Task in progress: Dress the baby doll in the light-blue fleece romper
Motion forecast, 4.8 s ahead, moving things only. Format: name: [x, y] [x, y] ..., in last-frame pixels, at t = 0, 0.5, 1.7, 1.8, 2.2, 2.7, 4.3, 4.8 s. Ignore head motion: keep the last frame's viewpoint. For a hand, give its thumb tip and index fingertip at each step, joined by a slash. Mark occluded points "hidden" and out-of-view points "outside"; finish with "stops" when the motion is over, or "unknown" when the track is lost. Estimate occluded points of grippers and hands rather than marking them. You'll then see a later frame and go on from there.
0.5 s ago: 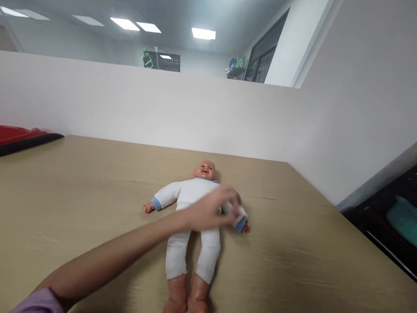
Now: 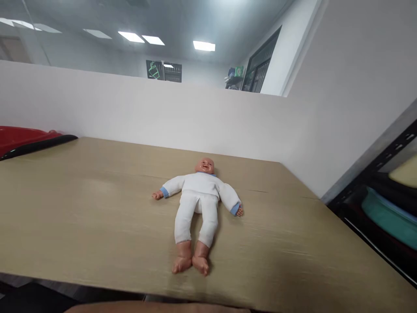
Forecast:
light-blue fleece romper: hidden outside outside outside outside [204, 311] [194, 273] [188, 285]

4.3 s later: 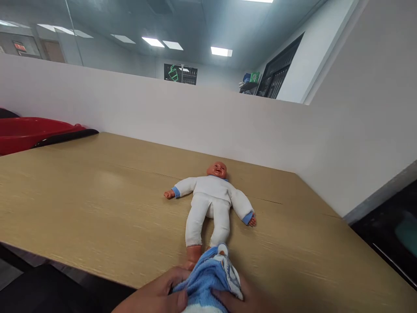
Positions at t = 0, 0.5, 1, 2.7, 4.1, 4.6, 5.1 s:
light-blue fleece romper: [208, 283] [199, 293] [193, 283] [201, 260] [208, 259] [218, 266] [220, 270]
left hand: [191, 302]/[207, 303] [196, 293]/[200, 264] [178, 286]/[181, 249] [193, 266]/[190, 213] [206, 248]/[210, 211] [220, 250]/[222, 238] [224, 258]/[215, 252]

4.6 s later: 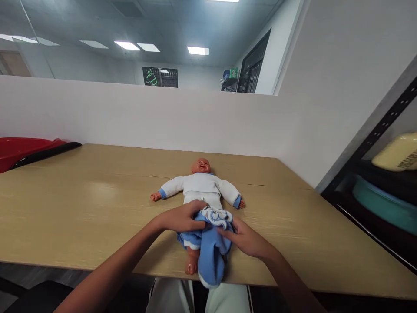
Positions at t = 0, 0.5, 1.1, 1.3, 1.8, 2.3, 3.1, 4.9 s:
light-blue fleece romper: [208, 241] [210, 243] [212, 237] [216, 242] [220, 244] [220, 246] [221, 250] [217, 228]
left hand: [209, 228]/[211, 220] [212, 232]/[206, 231] [212, 228]/[215, 217] [218, 232]/[219, 224] [213, 237]/[219, 221] [217, 254]/[220, 230] [216, 251]/[220, 211] [213, 248]/[225, 219]
right hand: [217, 230]/[211, 217] [221, 243]/[213, 229] [218, 239]/[215, 231] [223, 227]/[218, 226] [223, 241]/[222, 226] [228, 244]/[230, 227] [227, 263]/[231, 237] unknown

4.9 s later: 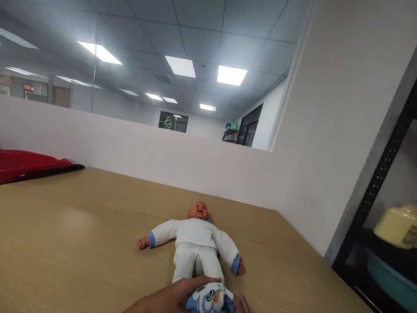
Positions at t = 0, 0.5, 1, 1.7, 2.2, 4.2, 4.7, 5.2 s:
light-blue fleece romper: [211, 300] [212, 291] [205, 282] [198, 273] [193, 258] [193, 257] [193, 259] [193, 263]
left hand: outside/[221, 287] outside/[211, 302] [203, 268]/[203, 243] [182, 265]/[183, 246] [179, 231]/[179, 224] [181, 240]/[182, 235] [181, 237]/[177, 231] [175, 236]/[178, 232]

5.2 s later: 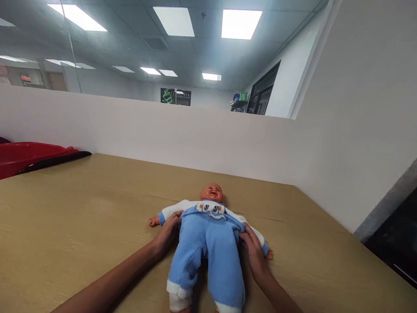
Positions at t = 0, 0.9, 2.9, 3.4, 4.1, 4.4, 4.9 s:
baby doll in white outfit: [208, 226] [201, 223] [199, 227] [202, 226] [206, 224] [205, 227] [202, 225]
light-blue fleece romper: [208, 246] [208, 243] [203, 252] [207, 250] [204, 245] [201, 246] [196, 247]
left hand: [187, 220]/[189, 215] [189, 218]/[187, 218] [185, 207]/[180, 216] [175, 227]/[178, 214] [159, 221]/[163, 210] [161, 223]/[165, 213] [166, 210]/[169, 206]
right hand: [239, 232]/[237, 229] [195, 193]/[194, 193] unknown

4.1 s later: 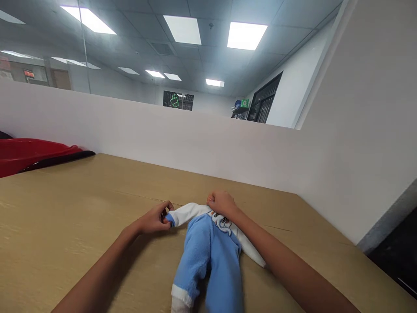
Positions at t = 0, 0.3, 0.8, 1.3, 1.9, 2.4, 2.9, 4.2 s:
light-blue fleece romper: [211, 252] [210, 254] [205, 254] [210, 258] [208, 256] [207, 256] [206, 258] [202, 256]
left hand: [168, 226]/[171, 215] [170, 228]/[173, 218] [175, 216]/[177, 211] [238, 247]/[239, 241] [236, 246]/[238, 248] [239, 227]/[236, 225] [236, 228]/[233, 228] [224, 212]/[224, 210]
right hand: [207, 203]/[210, 206] [218, 222]/[225, 230] [250, 251]/[244, 241] [264, 266]/[260, 241] [239, 250]/[234, 239] [246, 232]/[242, 232] [244, 229]/[243, 234] unknown

